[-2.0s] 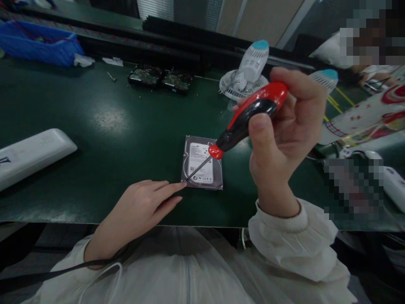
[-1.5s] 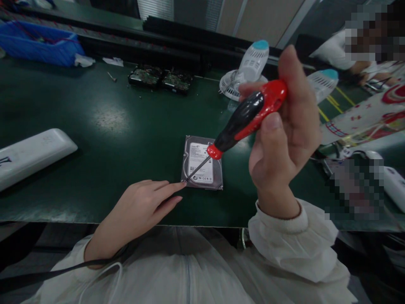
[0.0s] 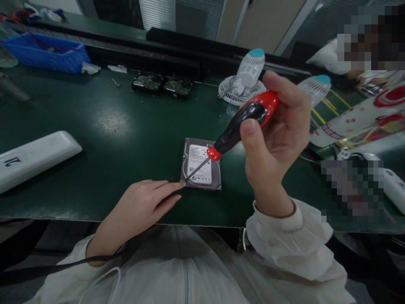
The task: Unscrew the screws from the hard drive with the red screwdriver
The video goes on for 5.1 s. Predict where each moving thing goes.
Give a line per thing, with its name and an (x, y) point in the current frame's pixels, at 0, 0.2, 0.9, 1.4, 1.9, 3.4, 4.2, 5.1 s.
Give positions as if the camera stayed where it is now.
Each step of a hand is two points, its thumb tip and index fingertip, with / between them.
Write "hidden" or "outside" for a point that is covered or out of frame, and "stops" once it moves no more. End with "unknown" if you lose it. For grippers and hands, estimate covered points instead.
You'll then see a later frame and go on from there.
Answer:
right hand: (245, 132)/(272, 76) (251, 134)/(275, 68) (256, 138)/(278, 74) (249, 140)/(274, 81) (251, 141)/(274, 79) (261, 140)/(273, 78) (255, 139)/(272, 78) (253, 133)/(270, 80)

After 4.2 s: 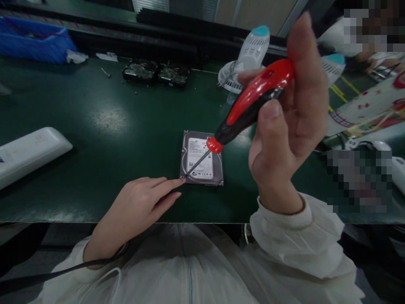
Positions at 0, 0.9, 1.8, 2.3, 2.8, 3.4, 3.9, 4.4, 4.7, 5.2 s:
red and black screwdriver: (244, 112) (247, 116) (244, 113) (245, 114) (246, 114) (243, 110) (251, 117) (248, 115) stops

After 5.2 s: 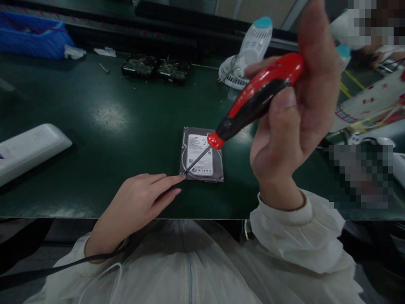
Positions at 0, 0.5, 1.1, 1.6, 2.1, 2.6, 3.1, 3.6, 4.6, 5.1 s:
red and black screwdriver: (248, 106) (250, 109) (246, 109) (249, 116) (244, 111) (249, 116) (246, 113) (245, 108) (254, 115) (250, 114)

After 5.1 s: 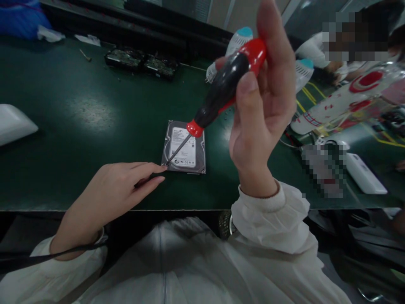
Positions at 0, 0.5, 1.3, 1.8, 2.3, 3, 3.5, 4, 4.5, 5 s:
red and black screwdriver: (221, 94) (220, 98) (222, 97) (228, 98) (223, 95) (223, 89) (222, 89) (224, 95) (219, 92) (217, 93)
right hand: (265, 90)/(257, 23) (248, 89)/(247, 26) (248, 85)/(252, 25) (253, 102)/(249, 29) unknown

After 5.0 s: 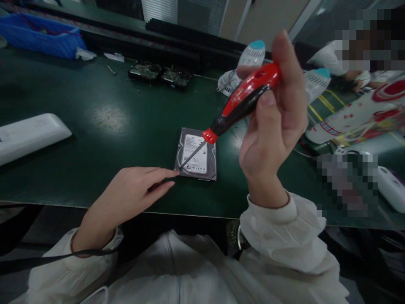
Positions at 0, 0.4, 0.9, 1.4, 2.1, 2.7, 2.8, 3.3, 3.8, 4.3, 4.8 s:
red and black screwdriver: (235, 107) (239, 109) (241, 110) (234, 106) (237, 107) (242, 113) (239, 109) (239, 109) (241, 113) (236, 109) (238, 108)
right hand: (272, 106)/(284, 44) (263, 114)/(293, 41) (259, 111)/(280, 46) (265, 123)/(286, 38) (259, 120)/(283, 49) (258, 113)/(281, 53) (268, 120)/(286, 47) (268, 115)/(285, 40) (257, 107)/(284, 49) (273, 117)/(284, 50) (264, 118)/(287, 48)

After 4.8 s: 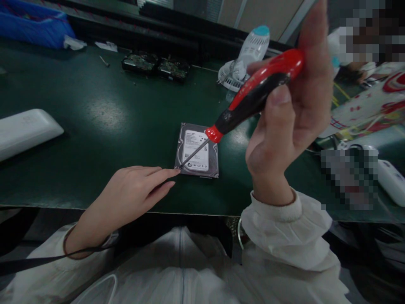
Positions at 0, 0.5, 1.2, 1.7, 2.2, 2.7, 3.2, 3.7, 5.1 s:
red and black screwdriver: (247, 100) (250, 105) (248, 101) (245, 97) (249, 103) (252, 110) (247, 107) (263, 106) (248, 123)
left hand: (172, 184)/(177, 172) (172, 184)/(177, 173) (172, 183)/(177, 172) (172, 184)/(177, 173) (172, 187)/(174, 175) (173, 189)/(177, 172) (173, 188)/(177, 172) (173, 186)/(179, 171) (198, 84)/(197, 81)

